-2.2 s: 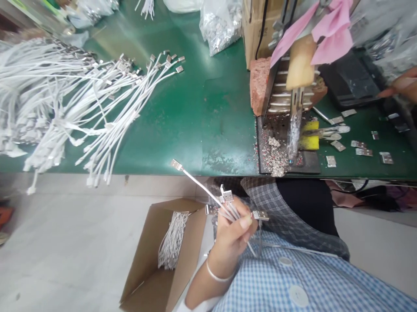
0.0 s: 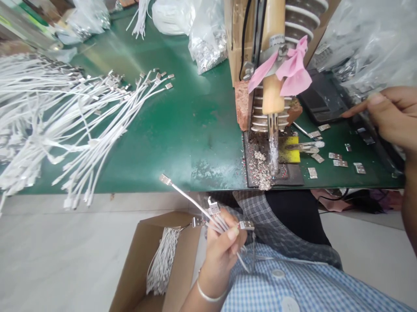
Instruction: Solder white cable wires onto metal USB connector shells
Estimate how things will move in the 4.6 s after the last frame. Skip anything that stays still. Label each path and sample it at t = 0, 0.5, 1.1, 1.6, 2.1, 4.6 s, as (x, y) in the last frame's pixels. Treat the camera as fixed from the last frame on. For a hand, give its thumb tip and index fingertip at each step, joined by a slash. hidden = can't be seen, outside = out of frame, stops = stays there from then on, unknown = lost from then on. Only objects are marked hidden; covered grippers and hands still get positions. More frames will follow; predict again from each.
right hand: (367, 99)/(346, 112) (365, 102)/(341, 114) (359, 104)/(339, 115) unknown

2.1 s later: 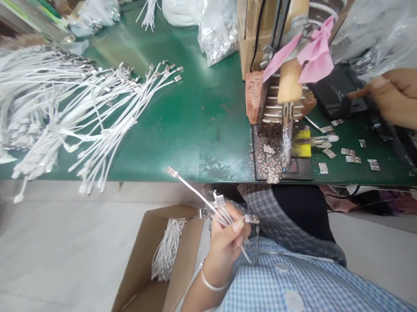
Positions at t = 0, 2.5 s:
right hand: (376, 80)/(355, 94) (349, 80)/(337, 101)

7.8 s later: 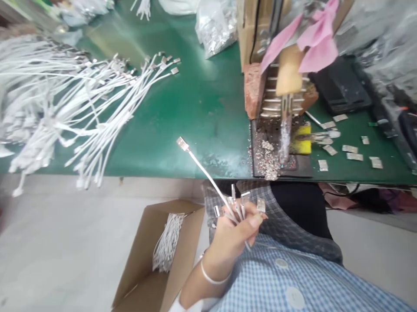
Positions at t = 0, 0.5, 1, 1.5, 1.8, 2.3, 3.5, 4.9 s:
small bunch of white USB cables: (234, 214) (236, 217) (246, 223) (244, 224) (240, 226) (233, 230) hidden (230, 233)
red-handled scissors: (400, 168) (345, 205) (308, 229) (306, 228) (298, 235) (294, 248) (291, 255) (282, 257)
left hand: (260, 217)/(258, 218) (266, 226)/(261, 225) (278, 233)/(271, 232) (275, 233)/(269, 232) (267, 232)/(277, 236) (260, 234)/(270, 239) unknown

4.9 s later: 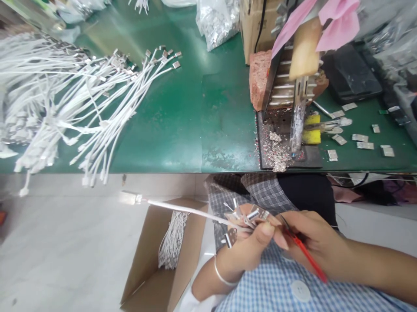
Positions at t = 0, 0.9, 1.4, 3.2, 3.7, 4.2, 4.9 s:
small bunch of white USB cables: (240, 224) (240, 228) (240, 228) (241, 222) (238, 214) (258, 216) (256, 216)
red-handled scissors: (298, 244) (302, 228) (308, 249) hidden outside hidden hidden
left hand: (267, 227)/(280, 238) (272, 227)/(272, 227) (269, 231)/(270, 234) (281, 224)/(277, 232) (269, 221)/(267, 226) (297, 225)/(290, 231) (295, 224)/(294, 233)
right hand: (279, 236)/(288, 246) (298, 221)/(288, 223) (283, 249)/(284, 253) unknown

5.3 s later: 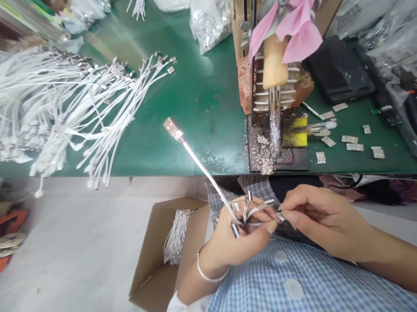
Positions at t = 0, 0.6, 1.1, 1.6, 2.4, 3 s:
small bunch of white USB cables: (242, 218) (243, 213) (242, 212) (241, 204) (239, 174) (239, 171)
left hand: (278, 225)/(275, 233) (280, 221)/(275, 230) (278, 220)/(274, 226) (275, 208)/(269, 220) (270, 174)/(267, 185) (271, 170)/(269, 180)
right hand: (286, 210)/(284, 219) (289, 206)/(286, 216) (289, 206)/(286, 216) (295, 211)/(283, 206) (291, 177)/(291, 182) (289, 175)/(290, 178)

